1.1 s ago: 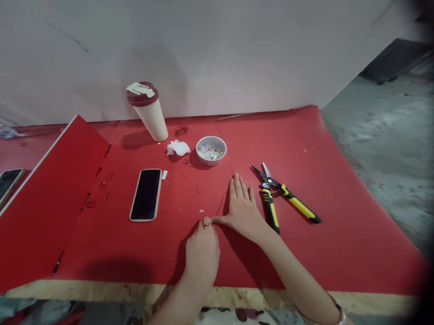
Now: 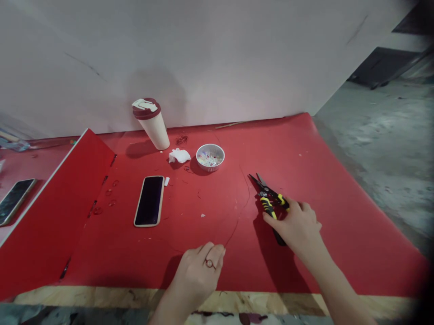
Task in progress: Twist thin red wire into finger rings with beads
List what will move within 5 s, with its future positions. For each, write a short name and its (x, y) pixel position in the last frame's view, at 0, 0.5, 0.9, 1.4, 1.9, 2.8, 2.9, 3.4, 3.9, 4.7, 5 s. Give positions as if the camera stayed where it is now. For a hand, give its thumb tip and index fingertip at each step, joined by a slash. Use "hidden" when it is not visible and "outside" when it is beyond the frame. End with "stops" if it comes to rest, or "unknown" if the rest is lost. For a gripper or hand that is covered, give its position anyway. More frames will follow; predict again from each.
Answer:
yellow and black shears: (273, 201) (261, 256) (246, 261) (243, 257) (241, 257) (278, 203) (278, 203) (272, 205) (271, 207) (278, 209) (278, 209)
thin red wire: (237, 220) (214, 201) (225, 199) (229, 205) (226, 202) (231, 200) (231, 200) (231, 200) (231, 200) hidden hidden
left hand: (217, 253)/(221, 255) (201, 236)/(205, 235) (205, 236)/(209, 247) (205, 234)/(205, 244) (205, 233)/(204, 243) (217, 213)/(220, 226) (218, 205)/(220, 216) (212, 171)/(218, 177) (205, 172)/(213, 170) unknown
right hand: (268, 210)/(283, 198) (274, 274)/(249, 242) (257, 287)/(226, 248) (254, 277)/(229, 250) (244, 278)/(225, 251) (270, 212)/(283, 201) (269, 213)/(284, 200) (267, 211)/(283, 199) (263, 210)/(283, 199) (232, 188)/(228, 189) (235, 186)/(228, 186)

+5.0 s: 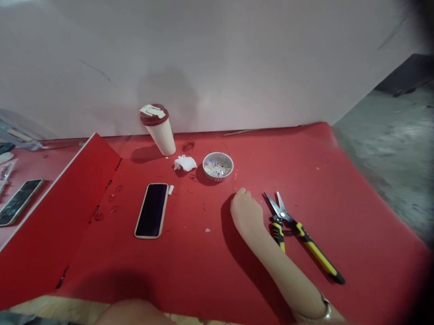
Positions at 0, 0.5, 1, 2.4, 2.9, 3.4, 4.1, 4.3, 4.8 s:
thin red wire: hidden (223, 204) (231, 200) (222, 204) (222, 224) (229, 223) (213, 220) (210, 225) (216, 224)
right hand: (243, 198)/(235, 198) (227, 201)/(229, 206) (240, 193)/(241, 196) (242, 201)/(242, 206) (264, 199)/(262, 205) (269, 191)/(266, 199) (235, 207)/(230, 224) (224, 214)/(223, 238) (210, 227)/(212, 253)

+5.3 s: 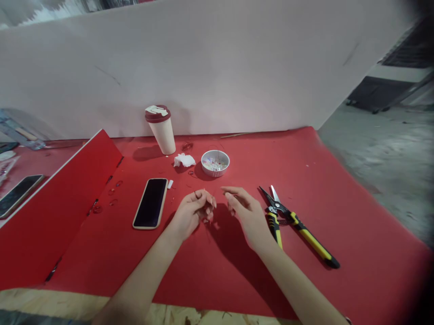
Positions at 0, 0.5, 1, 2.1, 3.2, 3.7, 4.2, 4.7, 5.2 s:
thin red wire: (214, 195) (217, 200) (218, 195) (218, 199) (216, 201) (216, 201) (215, 203) (219, 202) (222, 203)
left hand: (210, 196)/(210, 204) (218, 200)/(215, 208) (212, 195)/(216, 200) (219, 201)/(220, 215) (220, 199)/(223, 205) (218, 199)/(220, 203) (220, 200)/(222, 201) (218, 198)/(217, 207) (220, 200)/(218, 209)
right hand: (225, 195)/(221, 193) (220, 201)/(220, 202) (226, 196)/(227, 198) (220, 202)/(218, 199) (219, 202)/(217, 203) (220, 201)/(214, 195) (217, 205)/(214, 196) (223, 205)/(220, 202) (225, 200)/(225, 201)

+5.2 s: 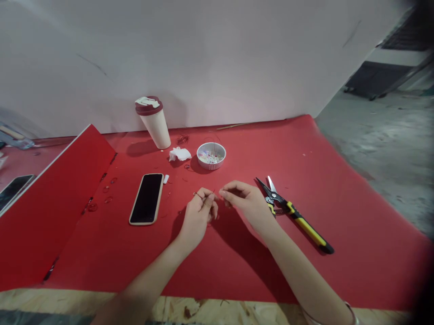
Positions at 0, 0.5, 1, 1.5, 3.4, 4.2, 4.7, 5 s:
thin red wire: (217, 196) (214, 194) (213, 194) (213, 193) (232, 194) (232, 191) (234, 189) (236, 189)
left hand: (215, 194)/(213, 202) (215, 195)/(215, 201) (214, 194)/(211, 200) (216, 192)/(214, 201) (219, 210)/(223, 203) (222, 207)/(226, 203) (221, 208)/(224, 201) (226, 211)/(219, 200)
right hand: (220, 193)/(221, 194) (216, 195)/(211, 193) (214, 194)/(212, 196) (214, 193)/(214, 198) (240, 180)/(238, 182) (239, 178)/(237, 176) (243, 177)/(242, 178) (244, 176)/(243, 177)

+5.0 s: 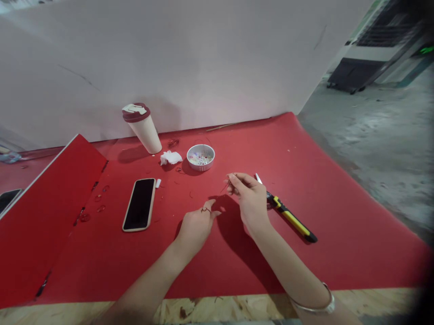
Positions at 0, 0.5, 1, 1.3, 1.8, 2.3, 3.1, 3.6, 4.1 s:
thin red wire: (223, 189) (222, 191) (221, 194) (213, 194) (211, 196) (211, 196) (215, 195) (224, 195) (222, 199)
left hand: (217, 211)/(211, 201) (216, 211)/(211, 208) (213, 204)/(217, 211) (214, 200)/(213, 206) (212, 205)/(211, 208) (213, 205)/(212, 209) (215, 203)/(213, 208) (221, 212)/(219, 216) (225, 230)/(216, 227)
right hand: (230, 176)/(229, 177) (230, 176)/(229, 178) (226, 177)/(226, 178) (214, 184)/(214, 188) (212, 187)/(211, 191) (211, 188)/(211, 193) (217, 184)/(216, 188) (226, 177)/(226, 179) (225, 177)/(225, 179)

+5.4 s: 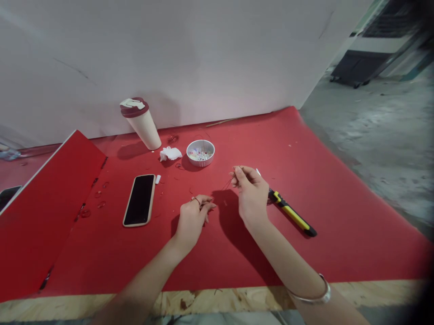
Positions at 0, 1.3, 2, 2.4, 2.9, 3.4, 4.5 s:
thin red wire: (224, 187) (214, 181) (185, 173) (174, 174) (175, 175) (177, 173) (187, 175)
left hand: (210, 203)/(213, 203) (206, 176)/(208, 186) (188, 180)/(192, 189) (180, 176)/(182, 186) (180, 177)/(183, 186) (182, 176)/(184, 185) (184, 179)/(187, 187)
right hand: (236, 168)/(236, 169) (220, 164)/(219, 169) (209, 151)/(206, 150) (208, 159)/(205, 161) (200, 164)/(196, 169) (215, 132)/(212, 124) (198, 170)/(196, 174)

